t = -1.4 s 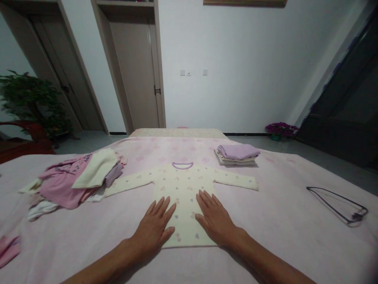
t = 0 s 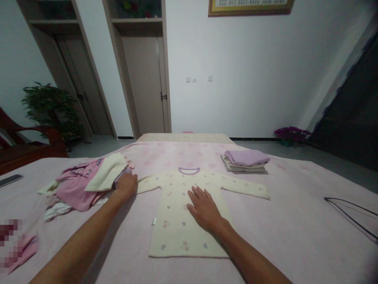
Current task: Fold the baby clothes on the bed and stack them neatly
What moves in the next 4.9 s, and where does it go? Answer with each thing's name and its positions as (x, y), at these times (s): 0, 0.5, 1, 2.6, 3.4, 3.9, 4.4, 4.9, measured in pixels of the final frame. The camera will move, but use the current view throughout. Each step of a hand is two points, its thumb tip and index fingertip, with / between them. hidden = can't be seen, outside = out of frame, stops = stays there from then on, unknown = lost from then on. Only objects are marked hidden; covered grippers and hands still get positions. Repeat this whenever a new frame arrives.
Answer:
cream patterned baby shirt with purple collar: (187, 210) (187, 210) (190, 209) (201, 196) (200, 204) (201, 203) (202, 205) (204, 209)
left hand: (136, 181)/(136, 183) (171, 184)/(171, 185) (156, 225)/(151, 230) (182, 169)/(181, 169) (177, 172)/(176, 169) (178, 171)/(176, 168) (188, 182)/(182, 174) (189, 182)/(183, 174)
right hand: (189, 205)/(189, 193) (191, 205)/(189, 195) (183, 206)/(186, 206) (186, 209)/(181, 210) (181, 227)/(177, 227) (180, 228)/(180, 230) (179, 243)/(179, 241) (179, 278)/(168, 238)

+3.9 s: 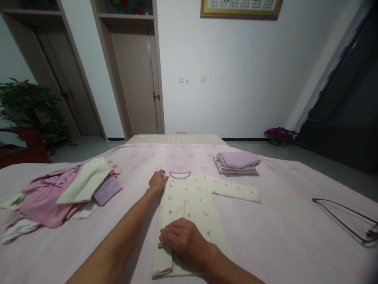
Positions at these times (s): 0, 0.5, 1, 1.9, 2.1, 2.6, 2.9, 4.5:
cream patterned baby shirt with purple collar: (189, 213) (189, 216) (191, 220) (192, 220) (196, 223) (198, 225) (192, 224) (182, 209)
left hand: (167, 176)/(165, 172) (178, 188)/(172, 178) (178, 188)/(173, 178) (183, 227)/(182, 208) (194, 215)/(193, 199) (190, 188)/(188, 189) (171, 167)/(171, 165) (204, 230)/(206, 231)
right hand: (164, 244)/(164, 247) (162, 263)/(162, 260) outside/(148, 260) (254, 191)/(256, 191) (239, 183)/(239, 184) (220, 188)/(215, 184) (220, 204)/(215, 194) (195, 181)/(192, 180)

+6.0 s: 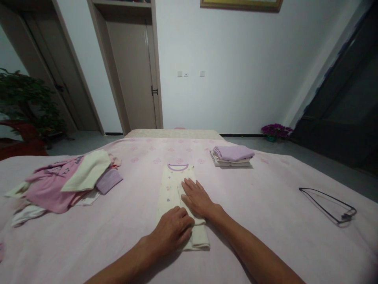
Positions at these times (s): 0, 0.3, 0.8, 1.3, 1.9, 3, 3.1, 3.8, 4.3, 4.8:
cream patterned baby shirt with purple collar: (178, 200) (181, 201) (181, 201) (181, 201) (181, 201) (178, 204) (178, 204) (180, 187) stops
left hand: (190, 227)/(192, 229) (176, 209)/(179, 198) (172, 219)/(176, 203) (185, 215)/(189, 197) (178, 211)/(184, 199) (157, 211)/(163, 213) (157, 210)/(163, 212) (161, 193)/(163, 198) (162, 189)/(163, 184) (176, 194)/(177, 182)
right hand: (183, 195)/(183, 183) (181, 208)/(181, 191) (182, 218)/(179, 199) (192, 187)/(190, 178) (193, 176)/(195, 169) (200, 215)/(192, 211) (199, 216)/(191, 210) (197, 190)/(192, 188) (199, 183)/(197, 176) (185, 190)/(183, 178)

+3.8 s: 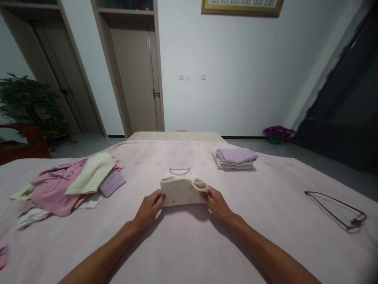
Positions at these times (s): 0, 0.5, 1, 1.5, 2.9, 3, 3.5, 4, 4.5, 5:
left hand: (164, 196)/(167, 201) (165, 192)/(166, 187) (179, 197)/(181, 185) (174, 203)/(175, 187) (168, 202)/(169, 199) (168, 195)/(167, 195) (167, 188)/(160, 179) (177, 189)/(176, 180) (159, 188)/(159, 181) (163, 190)/(158, 196)
right hand: (201, 193)/(196, 191) (202, 186)/(200, 179) (188, 193)/(187, 181) (194, 199)/(194, 184) (202, 199)/(197, 190) (201, 191)/(198, 184) (199, 186)/(201, 180) (181, 187)/(181, 178) (199, 185)/(198, 177) (205, 185)/(206, 189)

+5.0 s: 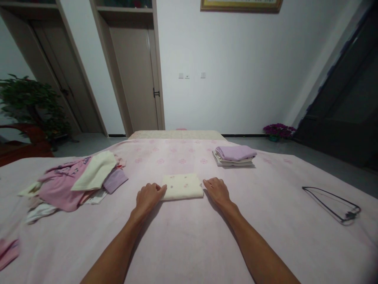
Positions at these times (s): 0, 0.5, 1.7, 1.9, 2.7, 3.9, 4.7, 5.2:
cream patterned baby shirt with purple collar: (182, 187) (182, 184) (188, 200) (189, 200) (181, 198) (180, 199) (185, 198) (183, 189)
left hand: (165, 186)/(159, 193) (167, 187)/(164, 185) (191, 193)/(191, 192) (191, 193)/(191, 193) (168, 195)/(172, 186) (168, 191)/(170, 190) (165, 203)/(171, 205) (167, 189)/(167, 186)
right hand: (205, 182)/(206, 185) (198, 188)/(198, 181) (204, 198)/(203, 203) unknown

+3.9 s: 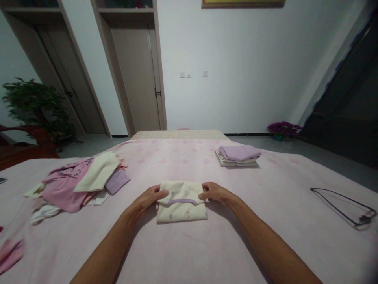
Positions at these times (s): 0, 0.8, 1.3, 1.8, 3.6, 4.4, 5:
cream patterned baby shirt with purple collar: (182, 201) (187, 200) (185, 191) (186, 200) (244, 147) (243, 148) (240, 146)
left hand: (170, 193)/(172, 192) (166, 205)/(173, 207) (168, 191)/(169, 187) (172, 193)/(169, 190) (169, 188)/(166, 182) (170, 189)/(167, 183) (172, 191)/(172, 187)
right hand: (201, 199)/(199, 195) (211, 195)/(208, 198) (207, 185)/(206, 186) (198, 192)/(198, 179) (247, 148)/(246, 144) (242, 154)/(240, 150) (235, 162)/(240, 151)

